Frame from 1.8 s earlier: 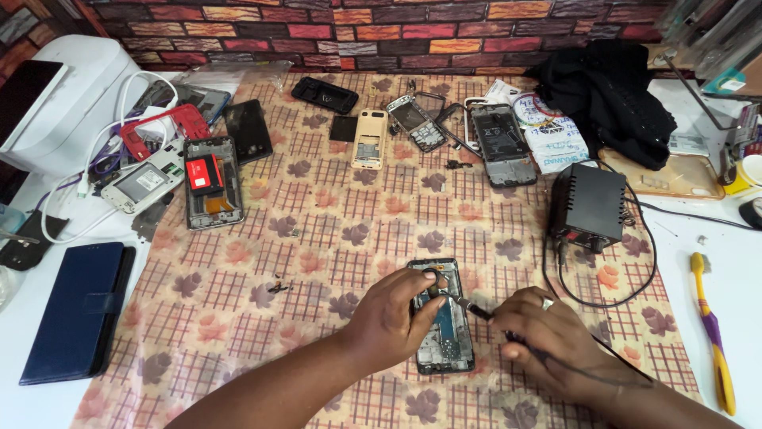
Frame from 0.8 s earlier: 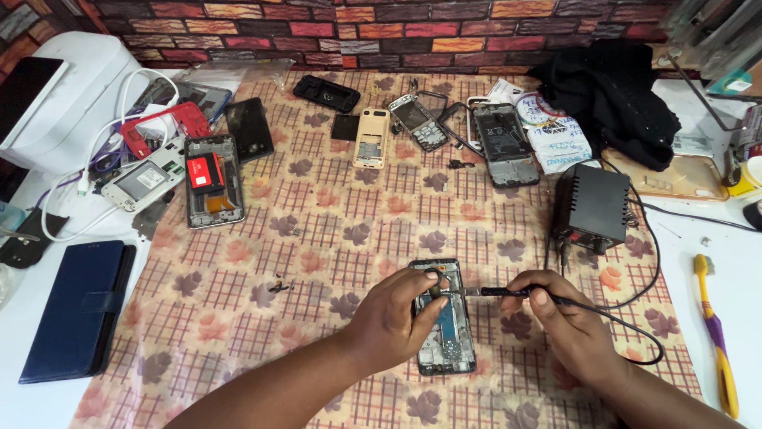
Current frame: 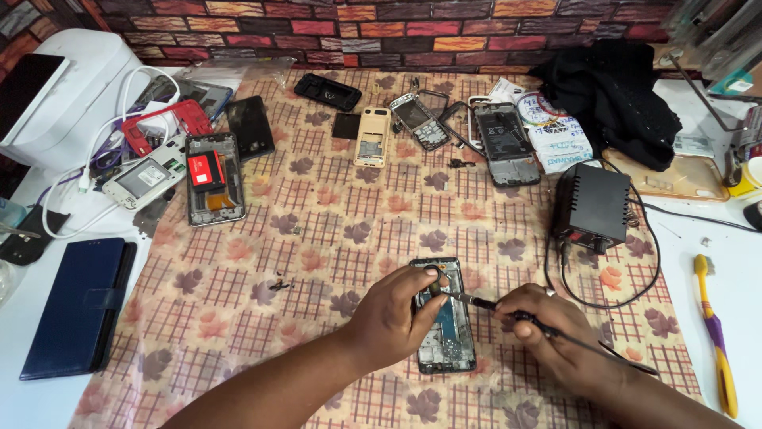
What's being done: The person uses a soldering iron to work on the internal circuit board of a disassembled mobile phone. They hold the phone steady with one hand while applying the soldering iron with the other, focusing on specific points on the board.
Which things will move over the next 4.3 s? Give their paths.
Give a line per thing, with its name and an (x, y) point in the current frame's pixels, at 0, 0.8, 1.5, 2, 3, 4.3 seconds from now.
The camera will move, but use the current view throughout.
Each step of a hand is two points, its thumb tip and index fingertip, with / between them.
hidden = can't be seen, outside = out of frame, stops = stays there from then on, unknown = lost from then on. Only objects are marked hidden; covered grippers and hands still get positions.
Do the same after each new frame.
black soldering iron: (488, 305) (490, 300) (489, 301) (488, 302) (494, 297) (479, 318)
right hand: (518, 326)/(503, 312) (520, 314)/(505, 309) (519, 317)/(503, 309) (520, 322)/(505, 307) (530, 311)/(513, 299) (498, 360)/(499, 332)

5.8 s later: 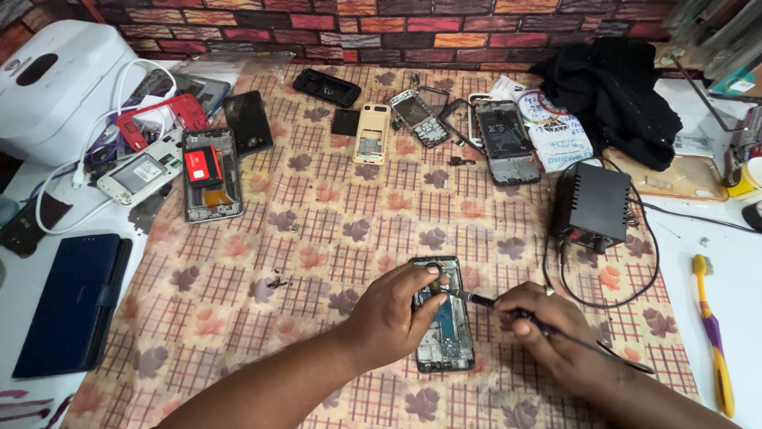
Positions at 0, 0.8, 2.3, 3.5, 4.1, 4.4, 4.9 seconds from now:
black soldering iron: (486, 302) (481, 317) (499, 294) (504, 292) (499, 295) stops
left hand: (443, 300)/(433, 276) (435, 295)/(427, 266) stops
right hand: (514, 325)/(500, 311) (494, 356)/(492, 327) (539, 302)/(519, 292) (545, 304)/(524, 293) (539, 303)/(518, 294) (536, 303)/(517, 294) (531, 310)/(512, 300)

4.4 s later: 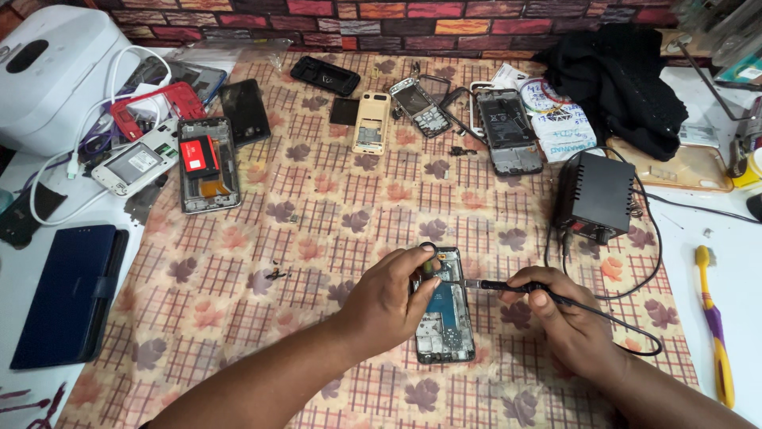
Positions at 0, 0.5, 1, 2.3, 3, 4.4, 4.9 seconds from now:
black soldering iron: (498, 285) (494, 289) (499, 286) (486, 299) (492, 293) (499, 285) (500, 284)
right hand: (535, 293)/(516, 285) (530, 301)/(512, 290) (538, 295)/(518, 284) (506, 328)/(495, 312) (523, 316)/(509, 300) (538, 295)/(518, 285) (537, 293)/(519, 284)

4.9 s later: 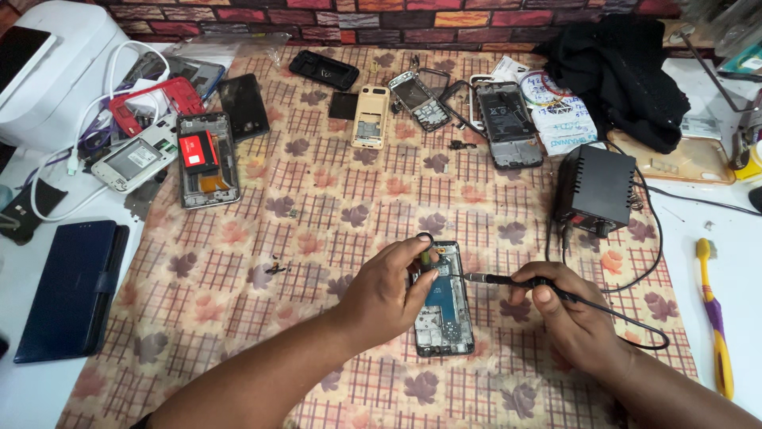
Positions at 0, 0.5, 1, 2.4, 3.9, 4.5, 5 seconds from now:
left hand: (433, 278)/(424, 243) (433, 279)/(425, 245) (439, 287)/(424, 257) (442, 286)/(430, 257) (440, 288)/(430, 261) stops
right hand: (539, 289)/(521, 280) (536, 291)/(517, 282) (529, 296)/(518, 286) (536, 291)/(520, 277) (531, 294)/(517, 280) (522, 311)/(510, 293) (520, 316)/(510, 295)

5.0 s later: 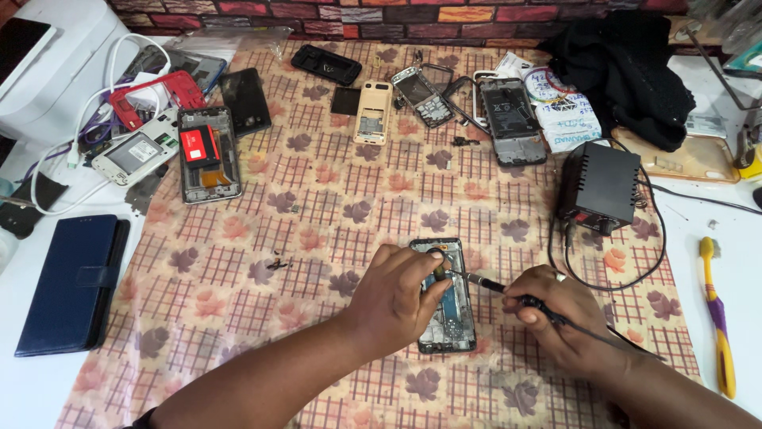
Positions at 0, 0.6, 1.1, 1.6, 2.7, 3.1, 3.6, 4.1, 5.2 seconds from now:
black soldering iron: (495, 286) (498, 280) (507, 265) (505, 269) (500, 279) (504, 274) (503, 275) (491, 290) (503, 271)
left hand: (445, 286)/(435, 263) (445, 285)/(435, 262) (448, 286)/(437, 262) (447, 286)/(436, 262) (440, 278)/(429, 250) stops
right hand: (524, 314)/(513, 293) (523, 294)/(505, 294) (550, 266)/(524, 262) (545, 272)/(523, 265) (531, 291)/(518, 279) (542, 282)/(527, 274) (538, 283)/(522, 275) (510, 324)/(508, 301) (541, 282)/(521, 272)

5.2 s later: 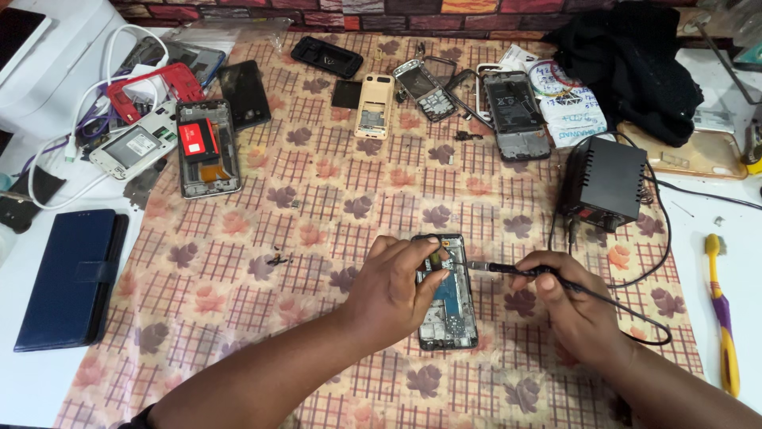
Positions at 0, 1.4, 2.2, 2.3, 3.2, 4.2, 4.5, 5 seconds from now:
right hand: (544, 279)/(523, 269) (528, 301)/(506, 285) (540, 281)/(518, 273) (538, 282)/(516, 274) (549, 273)/(521, 265) (536, 275)/(515, 266) stops

